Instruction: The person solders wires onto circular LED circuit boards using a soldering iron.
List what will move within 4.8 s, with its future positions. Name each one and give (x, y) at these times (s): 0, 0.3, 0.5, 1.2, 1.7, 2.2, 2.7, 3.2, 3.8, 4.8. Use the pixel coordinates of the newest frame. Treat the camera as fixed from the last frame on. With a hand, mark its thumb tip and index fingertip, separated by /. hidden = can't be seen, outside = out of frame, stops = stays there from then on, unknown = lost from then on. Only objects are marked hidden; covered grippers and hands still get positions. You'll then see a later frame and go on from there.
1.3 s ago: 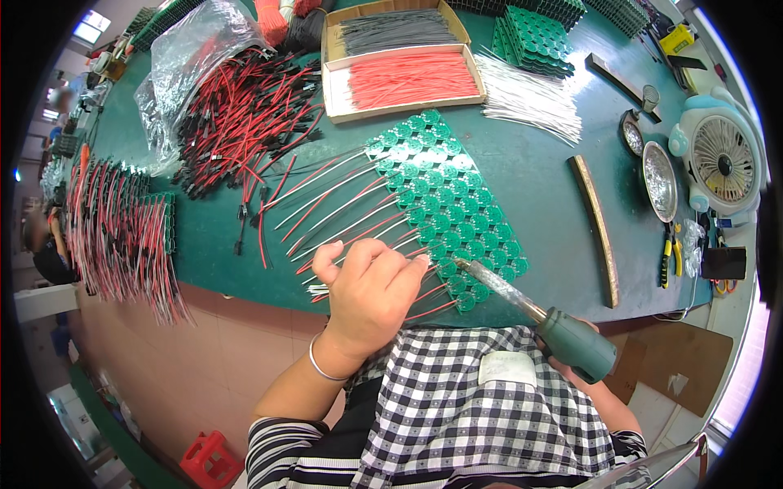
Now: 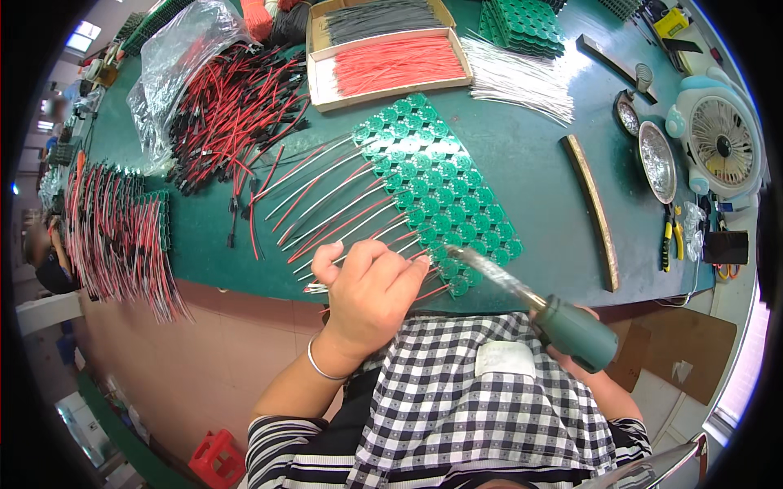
soldering iron with green handle: (546, 311) (561, 320) (552, 316) (539, 318) (558, 316) (557, 323) (547, 321) (541, 322) (560, 316) (539, 308)
small bunch of white wires: (318, 287) (317, 287) (318, 288) (326, 298) (327, 299) (327, 299) (335, 309) stops
left hand: (415, 270)/(422, 267) (409, 266)/(421, 264) (410, 268)/(424, 264) (421, 283)/(432, 280) (420, 282)/(431, 282) (418, 281)/(431, 279) (427, 299)/(437, 296) unknown
right hand: (534, 351)/(534, 323) (557, 354)/(554, 315) (555, 360)/(546, 319) (541, 362)/(537, 329) (552, 361)/(548, 321) (564, 360)/(557, 320) (554, 367)/(553, 320) (542, 357)/(546, 324) (558, 344)/(554, 324) (543, 348)/(542, 318)

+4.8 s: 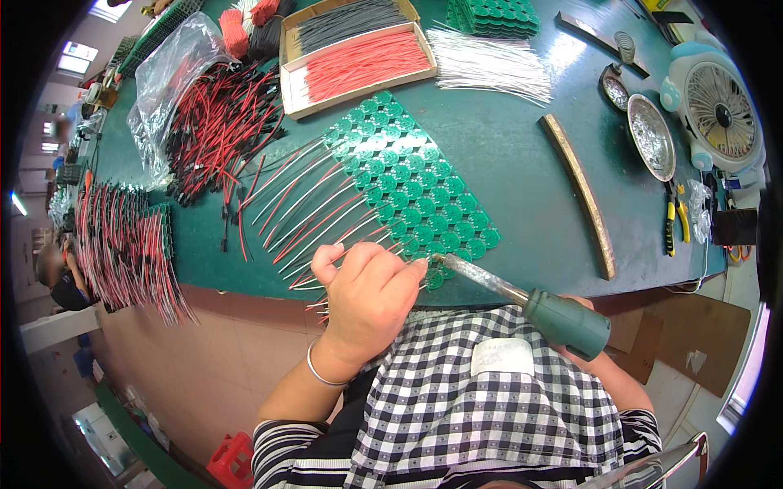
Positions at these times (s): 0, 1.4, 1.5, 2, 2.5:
soldering iron with green handle: (531, 303) (550, 306) (549, 305) (552, 300) (545, 305)
left hand: (407, 272)/(422, 267) (414, 278)/(426, 273) (414, 278)/(424, 271) (410, 269)/(413, 268) (419, 280)/(422, 283)
right hand: (536, 347)/(534, 314) (548, 339)/(546, 319) stops

